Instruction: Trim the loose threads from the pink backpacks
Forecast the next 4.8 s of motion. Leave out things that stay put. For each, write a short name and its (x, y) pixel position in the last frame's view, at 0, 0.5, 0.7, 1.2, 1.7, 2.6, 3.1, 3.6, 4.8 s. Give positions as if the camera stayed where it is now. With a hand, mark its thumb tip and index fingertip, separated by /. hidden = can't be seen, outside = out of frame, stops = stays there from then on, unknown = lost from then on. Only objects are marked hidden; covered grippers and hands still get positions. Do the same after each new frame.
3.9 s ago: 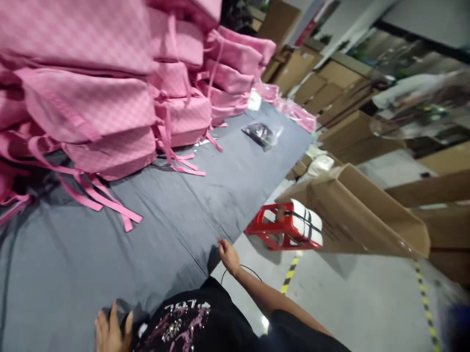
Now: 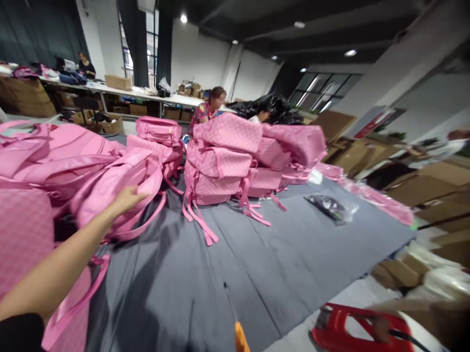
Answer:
yellow thread-trimming heat tool: hidden (259, 294) (285, 288) (272, 300) (227, 295) (269, 248) (274, 261) outside outside
pink backpack: (121, 194) (191, 298) (206, 293) (232, 318) (208, 304) (206, 296) (215, 297) hidden (222, 282)
left hand: (146, 191)/(138, 194) (149, 265)/(140, 267) (184, 301)/(156, 274) outside (143, 330)/(169, 330) (248, 346)/(235, 304) (223, 313)/(214, 296) unknown

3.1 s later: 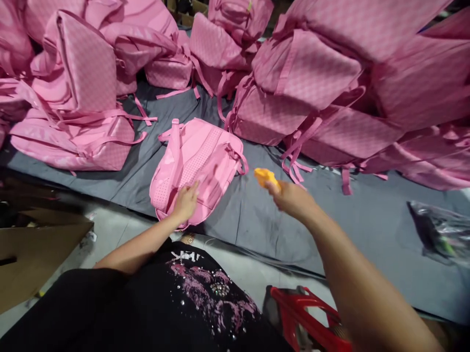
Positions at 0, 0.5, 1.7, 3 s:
yellow thread-trimming heat tool: (266, 178) (224, 243) (226, 254) (214, 238)
pink backpack: (195, 171) hidden (207, 168) (168, 168)
right hand: (256, 190)/(260, 205) (226, 251)/(232, 253) (226, 262)/(228, 265) (214, 245)/(215, 246)

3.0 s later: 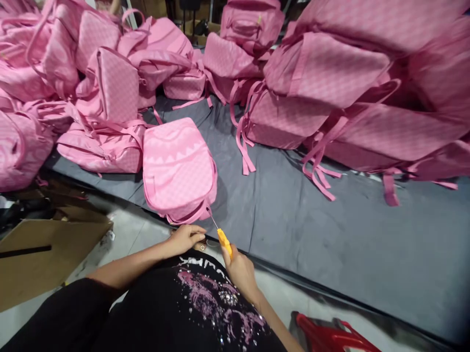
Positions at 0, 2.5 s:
pink backpack: (178, 169) (190, 170)
left hand: (206, 235)/(206, 224) (197, 150)/(188, 160)
right hand: (223, 248)/(225, 251) (223, 224)/(229, 240)

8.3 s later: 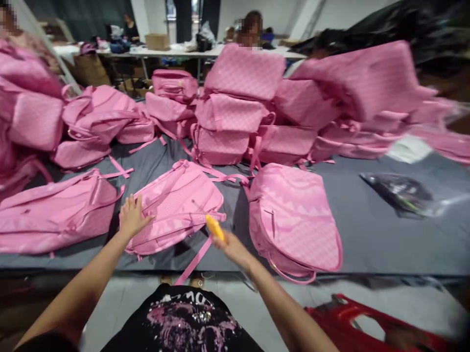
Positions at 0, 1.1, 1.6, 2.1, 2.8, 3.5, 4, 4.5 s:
yellow thread-trimming heat tool: hidden (194, 213) (233, 197) (249, 239) (230, 295) (224, 284) (233, 330) (202, 309)
pink backpack: (173, 207) (181, 219) (179, 219) (188, 218) (190, 216) (192, 215) (194, 212) (191, 210)
left hand: (152, 216)/(141, 197) (150, 221)/(166, 230) (183, 242)/(182, 225) (183, 232)/(189, 231) unknown

